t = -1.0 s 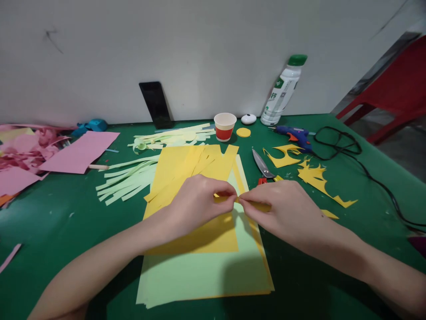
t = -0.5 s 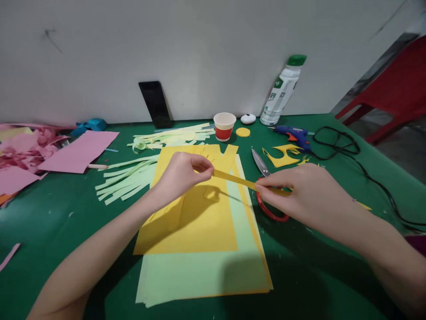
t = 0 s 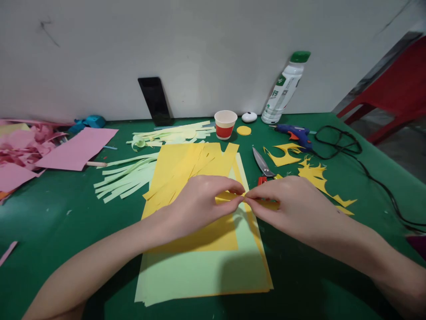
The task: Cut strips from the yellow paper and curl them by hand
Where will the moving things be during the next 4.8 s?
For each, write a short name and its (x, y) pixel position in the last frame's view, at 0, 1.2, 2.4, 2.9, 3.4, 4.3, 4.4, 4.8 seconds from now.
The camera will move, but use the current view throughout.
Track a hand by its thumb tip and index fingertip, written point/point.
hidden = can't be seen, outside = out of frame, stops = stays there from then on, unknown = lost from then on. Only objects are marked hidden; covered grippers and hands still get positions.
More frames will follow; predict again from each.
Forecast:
folded yellow paper strip: (248, 199) (240, 184) (234, 192) (233, 183) (230, 182) (236, 196) (236, 191) (229, 174)
left hand: (240, 198)/(245, 199) (232, 188)/(231, 191) (230, 193)/(224, 202) (222, 187)/(223, 196) (217, 184)/(221, 192) (230, 197)/(225, 207) (231, 192)/(224, 205) (217, 178)/(217, 185)

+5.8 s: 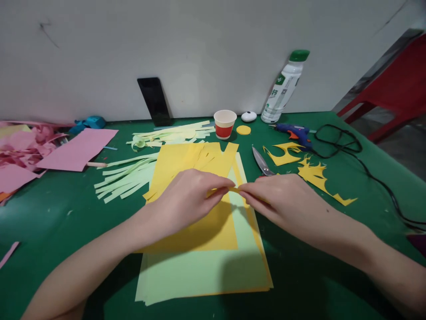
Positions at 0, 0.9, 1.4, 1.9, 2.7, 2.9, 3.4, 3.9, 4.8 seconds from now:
folded yellow paper strip: (236, 189) (248, 180) (246, 175) (243, 170) (236, 177) (235, 182) (227, 175) (242, 176) (238, 181)
left hand: (227, 191)/(233, 193) (213, 173)/(216, 176) (203, 157)/(204, 158) (235, 179)/(236, 180) (235, 180)/(220, 193) (235, 184)/(212, 195) (219, 164)/(227, 158) (238, 184)/(241, 170) (234, 187)/(234, 193)
right hand: (243, 193)/(243, 202) (259, 185)/(277, 206) unknown

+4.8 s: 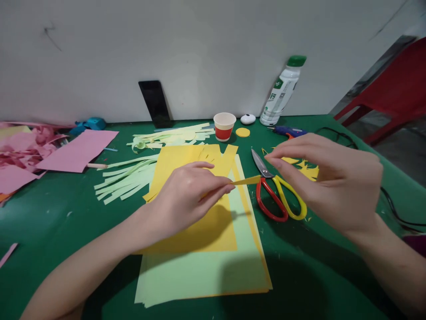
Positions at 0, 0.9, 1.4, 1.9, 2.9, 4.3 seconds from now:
folded yellow paper strip: (238, 182) (230, 192) (238, 191) (235, 186) (234, 184) (209, 166)
left hand: (234, 188)/(234, 194) (224, 189)/(224, 199) (232, 187)/(234, 188) (217, 180)/(220, 184) (227, 185)/(220, 194) (237, 191)/(236, 197)
right hand: (269, 162)/(264, 168) (242, 188)/(238, 195) (242, 191)/(244, 203) (247, 188)/(249, 202) (245, 183)/(245, 189) (219, 171)/(219, 179)

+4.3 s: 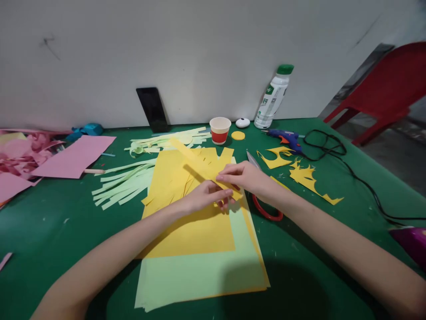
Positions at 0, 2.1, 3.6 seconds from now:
folded yellow paper strip: (206, 169) (166, 148) (192, 157)
scissors with red and yellow handles: (264, 184) (246, 199) (247, 216)
left hand: (233, 192)/(233, 198) (186, 149)/(193, 149) (216, 181)/(217, 173)
right hand: (216, 173)/(216, 181) (266, 244)/(213, 209) (251, 236)/(224, 215)

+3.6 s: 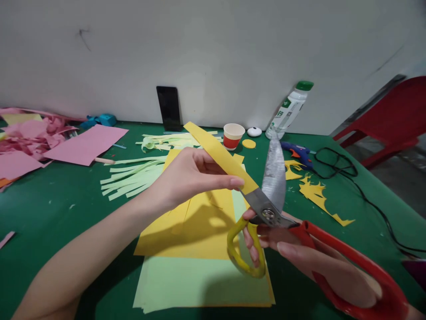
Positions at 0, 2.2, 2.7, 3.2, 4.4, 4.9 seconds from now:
folded yellow paper strip: (222, 157) (213, 134) (218, 139) (188, 122) (235, 171) (252, 196)
scissors with red and yellow handles: (280, 224) (282, 235) (283, 220) (283, 209) (291, 210) (291, 210)
left hand: (246, 185)/(246, 177) (247, 187)/(251, 188) (244, 183)/(243, 187) (202, 126)/(203, 133) (273, 238)/(261, 218) (263, 207)/(258, 195)
right hand: (281, 246)/(252, 220) (266, 255)/(240, 229) unknown

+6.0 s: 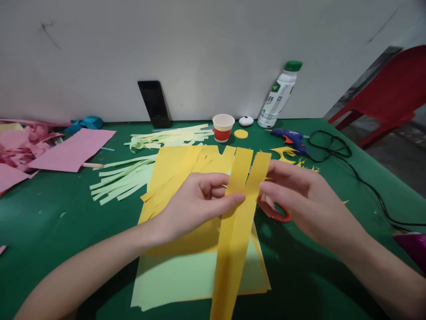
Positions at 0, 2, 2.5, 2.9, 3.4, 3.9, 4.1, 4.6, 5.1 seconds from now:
folded yellow paper strip: (236, 222) (249, 220) (245, 201) (244, 215) (219, 224) (219, 221) (219, 220) (221, 222) (222, 212)
left hand: (249, 197)/(244, 204) (239, 190)/(225, 228) (236, 189)/(225, 213) (233, 183)/(221, 207) (217, 199)/(202, 213) (217, 196)/(203, 210) (216, 196)/(205, 211) (219, 208)/(207, 225) (218, 205)/(205, 226)
right hand: (257, 182)/(254, 190) (242, 194)/(256, 215) (242, 183)/(244, 195) (238, 180)/(245, 193) (214, 199)/(222, 208) (216, 195)/(226, 205) (217, 194)/(229, 205) (217, 196)/(227, 208) (219, 193)/(230, 206)

